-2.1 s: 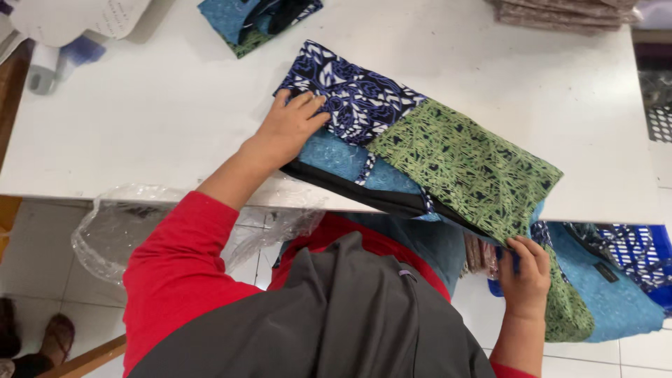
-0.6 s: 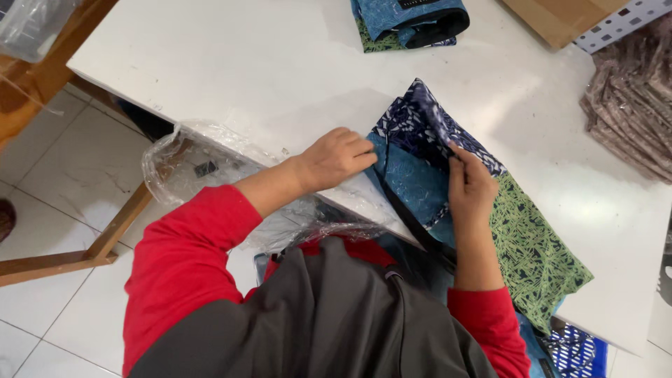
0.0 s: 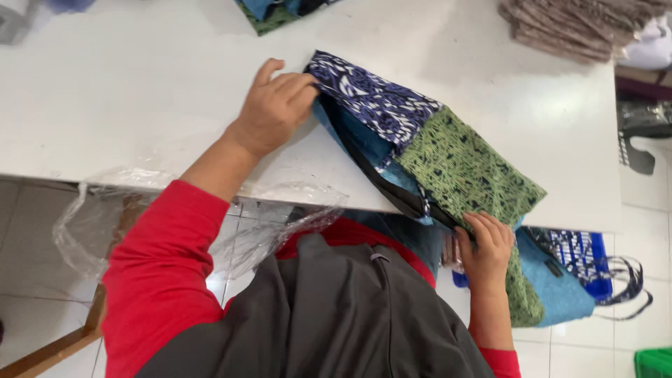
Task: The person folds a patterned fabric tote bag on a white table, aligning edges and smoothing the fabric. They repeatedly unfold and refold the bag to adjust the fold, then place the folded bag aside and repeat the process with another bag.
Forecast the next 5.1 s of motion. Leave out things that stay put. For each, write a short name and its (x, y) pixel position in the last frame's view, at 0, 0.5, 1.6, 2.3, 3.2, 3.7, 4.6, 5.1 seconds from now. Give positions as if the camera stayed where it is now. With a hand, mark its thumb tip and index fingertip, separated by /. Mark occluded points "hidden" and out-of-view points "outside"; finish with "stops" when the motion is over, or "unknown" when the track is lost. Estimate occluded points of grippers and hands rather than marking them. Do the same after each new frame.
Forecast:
blue, navy and green patchwork tote bag: (415, 150) (413, 156) (414, 137) (507, 111) (394, 164) (405, 167) (404, 168) (413, 168)
left hand: (311, 97)/(311, 91) (296, 74)/(300, 75) (297, 30)/(299, 37) unknown
right hand: (457, 225)/(465, 213) (497, 262)/(494, 263) (474, 239)/(482, 237) outside (525, 175)/(532, 173) (547, 183)/(557, 182) (536, 187)/(541, 188) (539, 181)/(542, 182)

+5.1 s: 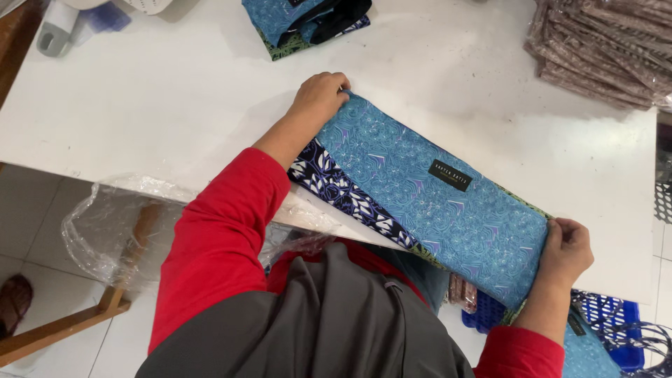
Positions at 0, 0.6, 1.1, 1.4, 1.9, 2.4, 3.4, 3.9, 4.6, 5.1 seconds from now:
blue, navy and green patchwork tote bag: (420, 197) (417, 189) (423, 195) (418, 200) (419, 196) (398, 198) (471, 172) (451, 137) (411, 135) (409, 133)
left hand: (348, 93)/(346, 83) (330, 96)/(329, 86) (322, 129)/(315, 104) (327, 169)/(320, 136) (338, 101)/(334, 99) (289, 154)/(275, 135) (395, 60)/(405, 66) (382, 82)/(407, 76) (391, 185)/(393, 183) (377, 174)/(383, 172)
right hand: (553, 225)/(556, 226) (562, 215)/(573, 212) (513, 210)/(533, 191) (499, 206)/(515, 186) (523, 203)/(531, 189) (442, 165)/(447, 150) (608, 232)/(627, 227) (474, 280)/(474, 259) (506, 188)/(448, 187) (451, 229)/(455, 196)

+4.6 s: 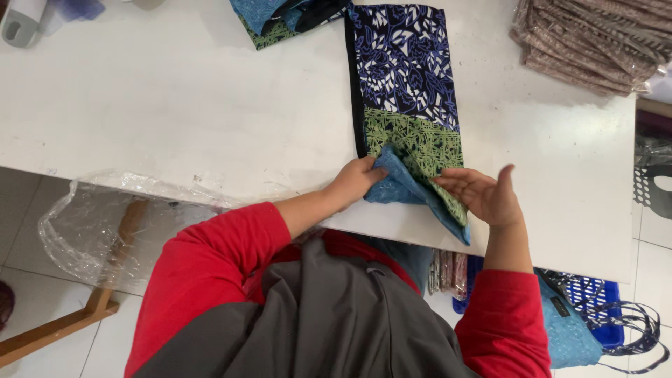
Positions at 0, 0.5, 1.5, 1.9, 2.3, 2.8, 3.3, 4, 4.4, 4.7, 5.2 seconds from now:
blue, navy and green patchwork tote bag: (407, 124) (405, 122) (406, 110) (407, 121) (401, 142) (401, 150) (398, 153) (409, 127) (426, 101) (418, 111) (423, 119)
left hand: (388, 174)/(390, 173) (375, 163)/(380, 162) (374, 110)/(366, 106) (393, 39)/(402, 15) (400, 92)/(404, 84) (384, 115)/(400, 99) (378, 131)/(400, 116) (387, 148)/(402, 140) (386, 46)/(386, 47) (393, 61)/(386, 63) (405, 106)/(406, 82)
right hand: (501, 173)/(444, 175) (447, 217)/(452, 184) (381, 158)/(390, 125) (380, 152)/(397, 122) (374, 139)/(391, 105) (451, 84)/(442, 53) (422, 156)/(415, 133) (433, 145)/(425, 132) (487, 102)/(461, 115) (459, 108)/(467, 121) (465, 127)/(471, 110)

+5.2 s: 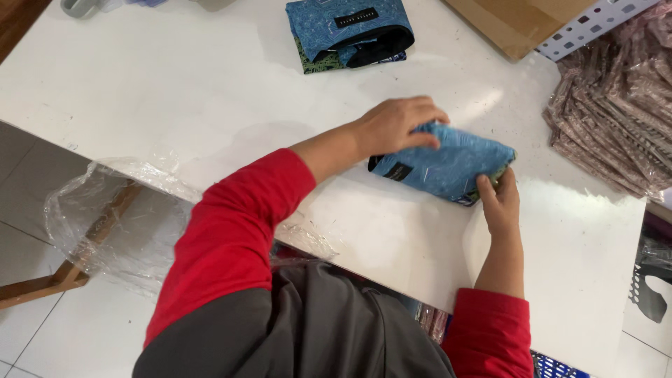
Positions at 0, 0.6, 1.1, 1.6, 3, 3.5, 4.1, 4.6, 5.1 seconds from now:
blue, navy and green patchwork tote bag: (446, 163) (418, 161) (420, 168) (433, 167) (484, 236) stops
blue, navy and green patchwork tote bag: (350, 31) (350, 31) (326, 53) (307, 53) (374, 97) (373, 112) (370, 112) (391, 104) (378, 107)
left hand: (438, 150)/(442, 128) (365, 79)/(374, 31) (274, 52)/(276, 49) (262, 52)/(281, 45) (323, 138)/(325, 98) (238, 166)/(252, 159) (280, 47)/(279, 17) (295, 215)/(322, 171) (272, 223)/(278, 214)
right hand: (484, 178)/(490, 162) (451, 249)/(451, 208) (463, 215)/(466, 191) (442, 184)/(434, 174) (471, 168)/(474, 165) (466, 167)/(470, 161) (470, 155)/(492, 132) (480, 151)/(484, 124) (455, 137)/(457, 118)

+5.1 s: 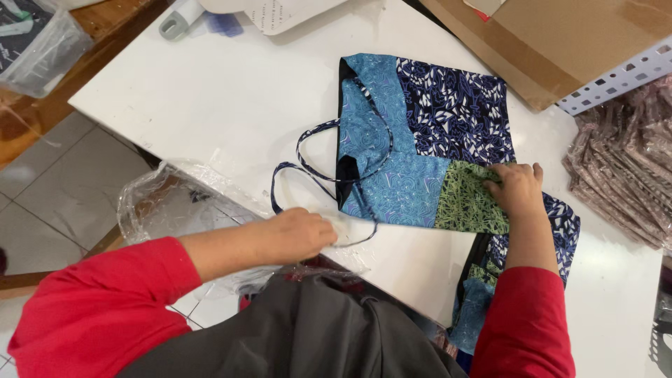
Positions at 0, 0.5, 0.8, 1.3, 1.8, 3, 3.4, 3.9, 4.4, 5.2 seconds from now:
blue, navy and green patchwork tote bag: (509, 275) (509, 275) (509, 275) (534, 277) (565, 312) (579, 296) stops
blue, navy and green patchwork tote bag: (425, 147) (434, 180) (437, 182) (442, 177) (430, 179) (413, 177) (421, 192) (429, 182) (448, 197) (443, 168)
left hand: (320, 239)/(325, 231) (263, 119)/(260, 107) (373, 163)/(389, 141) (321, 137)/(326, 104) (386, 126)/(386, 124) (199, 147)/(211, 136) (197, 156)/(211, 144) (232, 109)/(244, 86) (276, 63)/(284, 56) (514, 88)/(519, 82)
right hand: (486, 183)/(490, 166) (479, 323)/(483, 299) (441, 288)/(453, 247) (534, 262)/(553, 245) (493, 284)/(512, 257) (393, 226)/(397, 207) (407, 278)/(407, 263) (418, 269)/(431, 237) (318, 275)/(316, 260) (506, 288)/(532, 283)

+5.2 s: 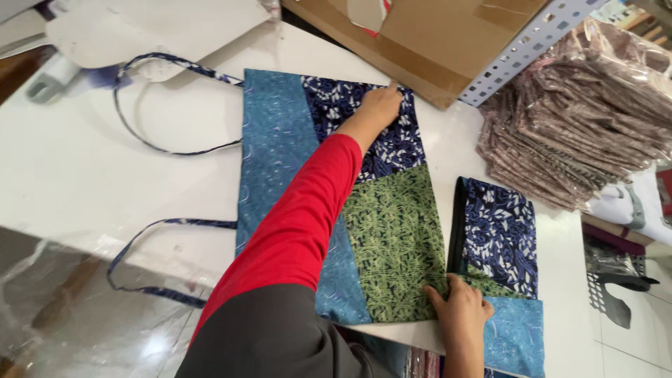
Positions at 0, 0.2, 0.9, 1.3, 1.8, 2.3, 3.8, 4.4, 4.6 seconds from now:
blue, navy and green patchwork tote bag: (344, 189) (345, 197) (300, 201) (311, 183) (324, 184) (345, 200) (404, 208) (385, 221) (383, 226)
left hand: (390, 102)/(394, 96) (389, 103)/(394, 96) (251, 81)/(251, 80) (305, 77)/(299, 66) (292, 83)/(281, 59) (240, 152)/(235, 133) (413, 150)/(415, 148) (241, 292)/(226, 246) (197, 289)/(179, 253)
right hand: (427, 291)/(450, 279) (437, 286)/(456, 280) (313, 303)/(312, 293) (295, 323)/(293, 301) (330, 282)/(333, 246) (317, 333)/(316, 281) (537, 303)/(552, 287) (458, 292)/(478, 292) (488, 277)/(499, 280)

